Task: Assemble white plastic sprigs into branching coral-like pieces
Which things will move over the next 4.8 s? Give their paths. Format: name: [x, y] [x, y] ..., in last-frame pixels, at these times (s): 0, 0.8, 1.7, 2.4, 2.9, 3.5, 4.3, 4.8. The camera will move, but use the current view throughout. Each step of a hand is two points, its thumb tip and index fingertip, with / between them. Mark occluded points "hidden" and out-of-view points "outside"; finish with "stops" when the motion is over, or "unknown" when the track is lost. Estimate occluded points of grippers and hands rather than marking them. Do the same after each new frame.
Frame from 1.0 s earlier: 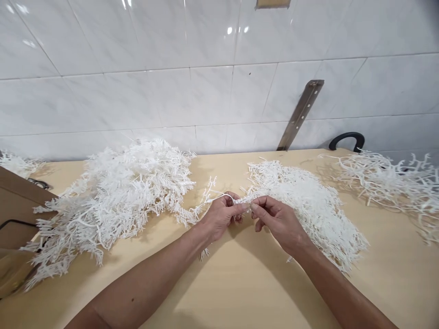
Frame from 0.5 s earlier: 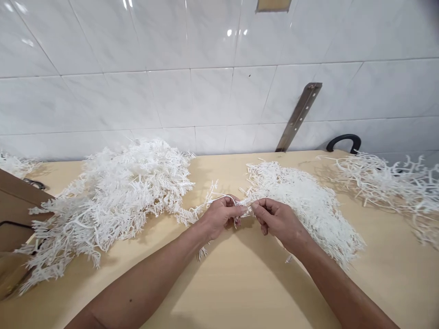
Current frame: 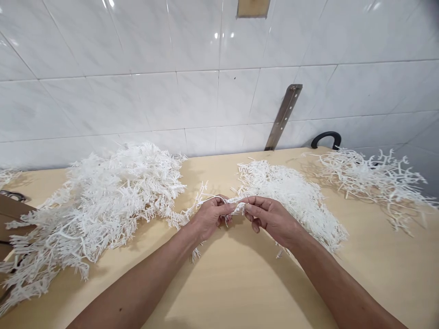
left hand: [240, 205]/[229, 206] [237, 199]/[233, 207] [246, 205]/[231, 213] [243, 207]/[225, 214] [243, 204]/[228, 213] [239, 197]/[228, 208] [241, 201]/[230, 210] [242, 200]/[231, 210]

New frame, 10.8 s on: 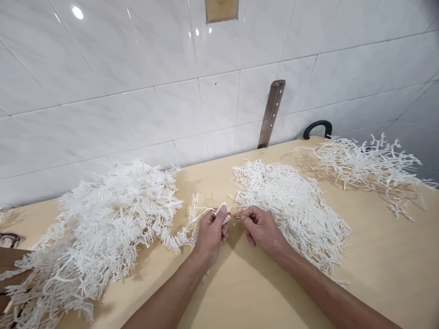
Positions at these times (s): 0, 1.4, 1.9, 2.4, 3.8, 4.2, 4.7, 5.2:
left hand: [229, 206]/[226, 220] [238, 214]/[227, 225] [235, 217]/[228, 220] [239, 216]/[229, 221] [237, 216]/[224, 223] [240, 216]/[227, 224] [240, 216]/[227, 225] [234, 220]/[225, 228]
right hand: [240, 217]/[243, 220] [238, 217]/[238, 226] [238, 221]/[238, 227] [238, 219]/[238, 226] [238, 219]/[236, 221] [239, 219]/[237, 222] [239, 219]/[238, 222] [239, 224]/[236, 226]

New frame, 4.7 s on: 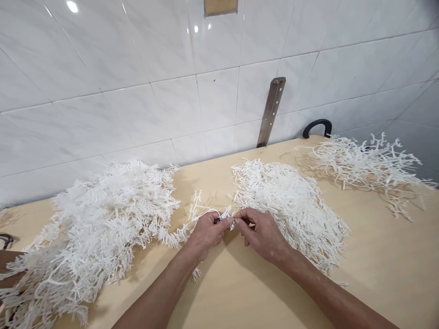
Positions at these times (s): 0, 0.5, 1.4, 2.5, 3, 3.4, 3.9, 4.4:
left hand: [238, 217]/[224, 226] [232, 221]/[223, 229] [235, 214]/[223, 224] [232, 215]/[226, 225] [233, 217]/[225, 227] [233, 217]/[223, 226] [229, 220]/[224, 229] [237, 218]/[226, 228]
right hand: [237, 220]/[236, 223] [237, 224]/[234, 227] [244, 218]/[245, 219] [233, 221]/[233, 230] [234, 223]/[232, 227] [236, 223]/[233, 227] [237, 223]/[236, 230] [269, 199]/[268, 201]

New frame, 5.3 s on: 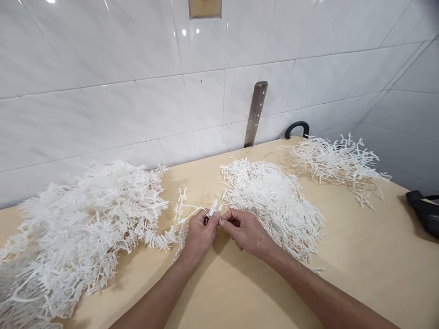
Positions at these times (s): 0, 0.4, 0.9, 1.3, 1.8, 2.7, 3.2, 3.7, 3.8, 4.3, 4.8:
white plastic branching stem with sprigs: [193, 210] [194, 211] [194, 211] [189, 211] [191, 212] [192, 212] [200, 215] [201, 213] [201, 212] [202, 215] [210, 213]
left hand: [222, 211]/[213, 224] [222, 212]/[214, 225] [222, 212]/[215, 225] [219, 208]/[211, 220] [220, 210]/[213, 222] [225, 214]/[216, 224] [230, 226]/[224, 225] [223, 221]/[222, 216] [220, 217]/[220, 215] [225, 219]/[222, 219] [214, 208]/[221, 219]
right hand: [221, 222]/[222, 228] [222, 222]/[225, 227] [223, 224]/[224, 227] [228, 217]/[230, 220] [225, 222]/[224, 228] [227, 221]/[225, 225] [249, 203]/[240, 198] [232, 216]/[228, 217] [232, 215]/[230, 217] [228, 220]/[226, 222] [233, 207]/[235, 212]

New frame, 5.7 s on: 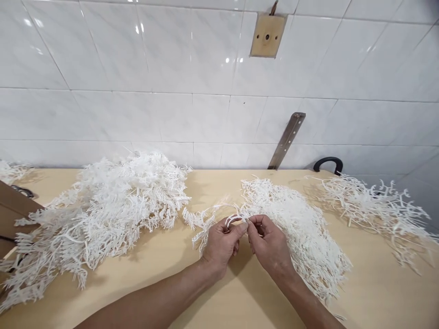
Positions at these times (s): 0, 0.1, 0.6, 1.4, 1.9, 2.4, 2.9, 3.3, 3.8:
white plastic branching stem with sprigs: [218, 216] [218, 216] [219, 210] [225, 204] [228, 209] stops
left hand: [249, 223]/[243, 227] [249, 223]/[241, 227] [245, 218]/[235, 230] [242, 216]/[230, 226] [244, 220]/[233, 228] [248, 222]/[234, 231] [248, 222]/[237, 232] [248, 222]/[234, 231] [251, 227]/[237, 233]
right hand: [247, 221]/[248, 227] [246, 223]/[247, 226] [245, 223]/[246, 227] [248, 219]/[244, 216] [250, 219]/[242, 217] [248, 218]/[249, 229] [248, 221]/[249, 230] [256, 221]/[251, 218] [248, 226]/[245, 232]

